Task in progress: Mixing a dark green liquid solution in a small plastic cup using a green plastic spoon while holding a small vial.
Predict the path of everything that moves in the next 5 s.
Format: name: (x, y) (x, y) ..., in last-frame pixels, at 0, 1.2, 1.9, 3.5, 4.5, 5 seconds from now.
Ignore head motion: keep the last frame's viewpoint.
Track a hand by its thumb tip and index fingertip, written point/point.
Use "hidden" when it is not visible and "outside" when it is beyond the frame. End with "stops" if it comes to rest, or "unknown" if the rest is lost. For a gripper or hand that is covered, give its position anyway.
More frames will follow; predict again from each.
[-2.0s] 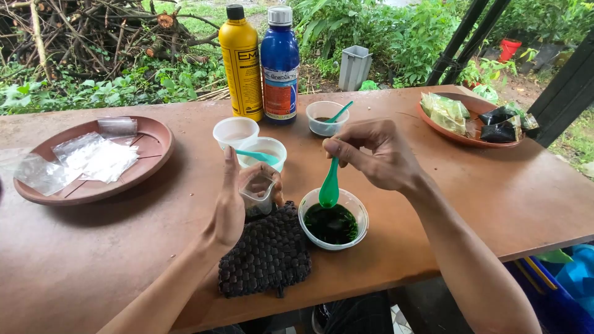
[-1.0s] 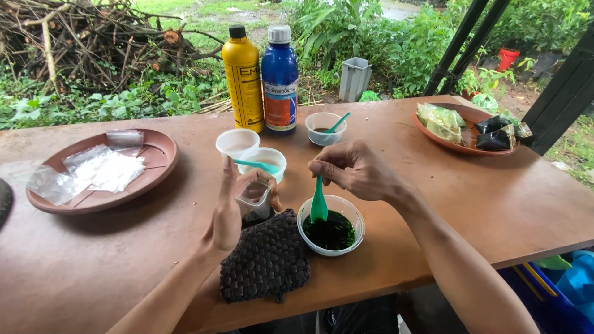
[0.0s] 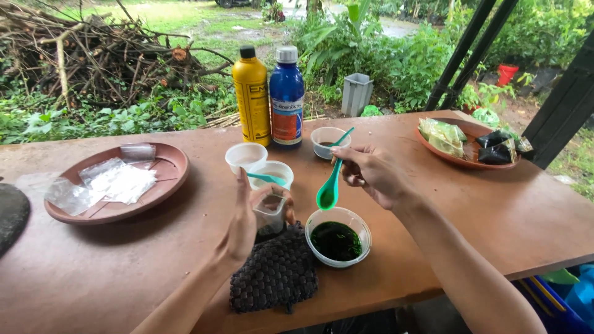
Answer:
green plastic spoon: (332, 182) (352, 226) (359, 234) stops
left hand: (235, 174)/(292, 206) (227, 172)/(288, 202) (227, 169)/(281, 202) (235, 172)/(287, 197) stops
right hand: (332, 150)/(340, 165) (354, 209)/(356, 205) (258, 283)/(244, 266) outside (239, 261)/(234, 248) outside/(292, 289)

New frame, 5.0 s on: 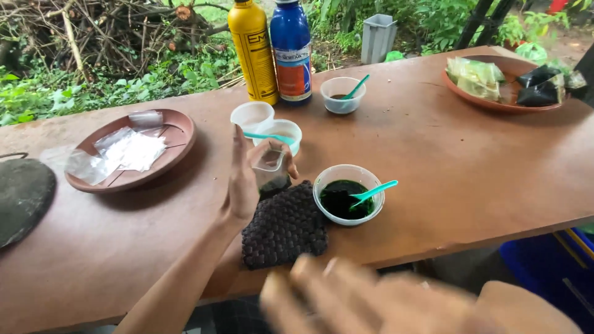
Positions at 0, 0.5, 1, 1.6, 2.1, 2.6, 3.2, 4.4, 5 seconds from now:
green plastic spoon: (372, 193) (372, 193) (372, 193) (372, 193) (372, 193) (324, 181) (328, 181) (341, 173) (340, 173)
left hand: (233, 131)/(290, 160) (237, 133)/(289, 158) (234, 132)/(288, 164) (227, 135)/(283, 165) (225, 139)/(292, 166) (229, 137)/(291, 167) (229, 138)/(291, 168) (233, 144)/(296, 171) (232, 143)/(297, 172)

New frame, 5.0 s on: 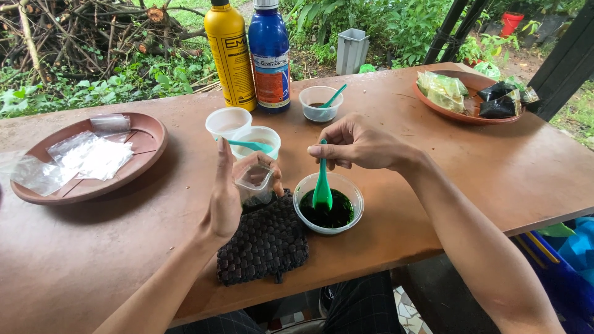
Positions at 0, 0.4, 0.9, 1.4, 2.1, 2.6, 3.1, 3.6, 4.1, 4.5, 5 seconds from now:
green plastic spoon: (322, 177) (327, 164) (316, 136) (265, 158) (336, 143) (324, 169) (316, 176) (318, 174) (318, 145) (287, 139) (286, 139)
left hand: (214, 144)/(280, 175) (213, 143)/(278, 173) (219, 143)/(284, 179) (212, 134)/(292, 163) (207, 133)/(280, 171) (230, 142)/(267, 171) (204, 137)/(273, 173) (205, 138)/(272, 172) (211, 142)/(275, 173) (217, 140)/(282, 171) (215, 142)/(284, 170)
right hand: (311, 153)/(315, 162) (321, 132)/(323, 144) (315, 107)/(318, 119) (260, 138)/(259, 142) (331, 107)/(334, 119) (315, 141)/(315, 147) (308, 151)/(310, 157) (310, 144)/(314, 154) (317, 114)/(319, 125) (295, 103)/(300, 119) (300, 107)/(299, 115)

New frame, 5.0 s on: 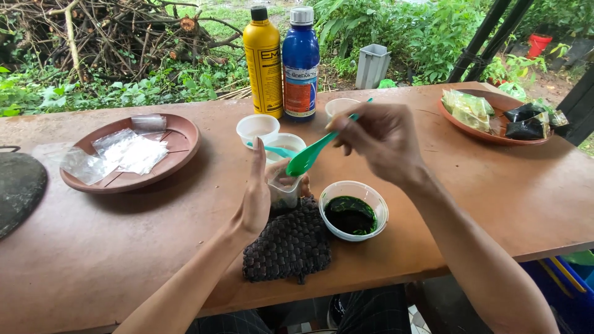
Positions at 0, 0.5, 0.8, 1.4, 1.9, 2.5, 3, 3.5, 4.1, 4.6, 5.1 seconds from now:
green plastic spoon: (316, 148) (350, 132) (346, 146) (348, 184) (348, 188) (348, 178) (347, 153) (321, 161) (311, 179) (355, 158) (348, 191)
small clear plastic pouch: (284, 193) (291, 210) (291, 211) (290, 211) (292, 211) (292, 211) (293, 211) (293, 208) stops
left hand: (252, 147)/(311, 178) (292, 178)/(311, 200) (333, 217)/(311, 216) (320, 215)/(309, 219) (320, 215)/(311, 218) (320, 216)/(312, 218) (321, 217)/(312, 217) (322, 215)/(313, 216) (320, 206)/(311, 214) (321, 210)/(311, 213) (320, 212)/(312, 214)
right hand: (333, 119)/(332, 127) (369, 95)/(364, 111) (355, 109)/(358, 125) (339, 156)/(340, 162) (336, 160)/(339, 168) (341, 148)/(342, 159) (347, 127)/(348, 137) (324, 129)/(328, 144) (317, 156)/(317, 166) (357, 124)/(360, 137) (346, 169)/(344, 173)

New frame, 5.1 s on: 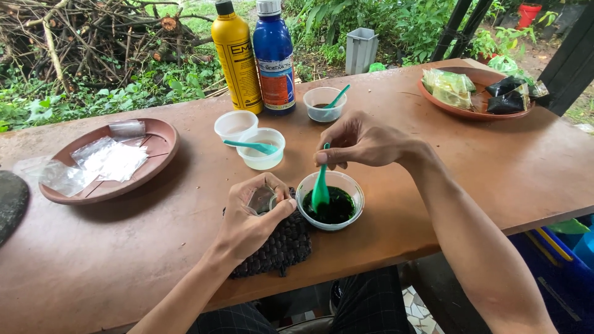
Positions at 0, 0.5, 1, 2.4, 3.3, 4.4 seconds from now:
green plastic spoon: (321, 180) (331, 165) (329, 166) (330, 169) (330, 169) (321, 166)
right hand: (317, 159)/(316, 163) (334, 142)/(332, 146) (333, 147)/(330, 149) (329, 144)/(327, 148) (329, 147)/(329, 152) (324, 145)/(324, 148)

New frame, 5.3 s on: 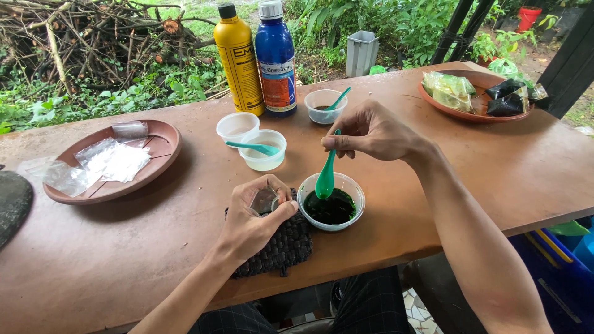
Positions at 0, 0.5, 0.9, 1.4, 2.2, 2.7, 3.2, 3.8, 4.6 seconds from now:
green plastic spoon: (328, 168) (326, 170) (326, 172) (328, 175) (329, 150) (293, 153) (264, 178) (329, 157) (328, 173)
right hand: (326, 143)/(324, 145) (323, 147)/(322, 150) (324, 149)/(325, 153) (321, 151)/(324, 158) (327, 120)/(330, 131) (296, 119)/(301, 132) (264, 163)/(263, 169) (323, 117)/(326, 131) (315, 146)/(320, 158)

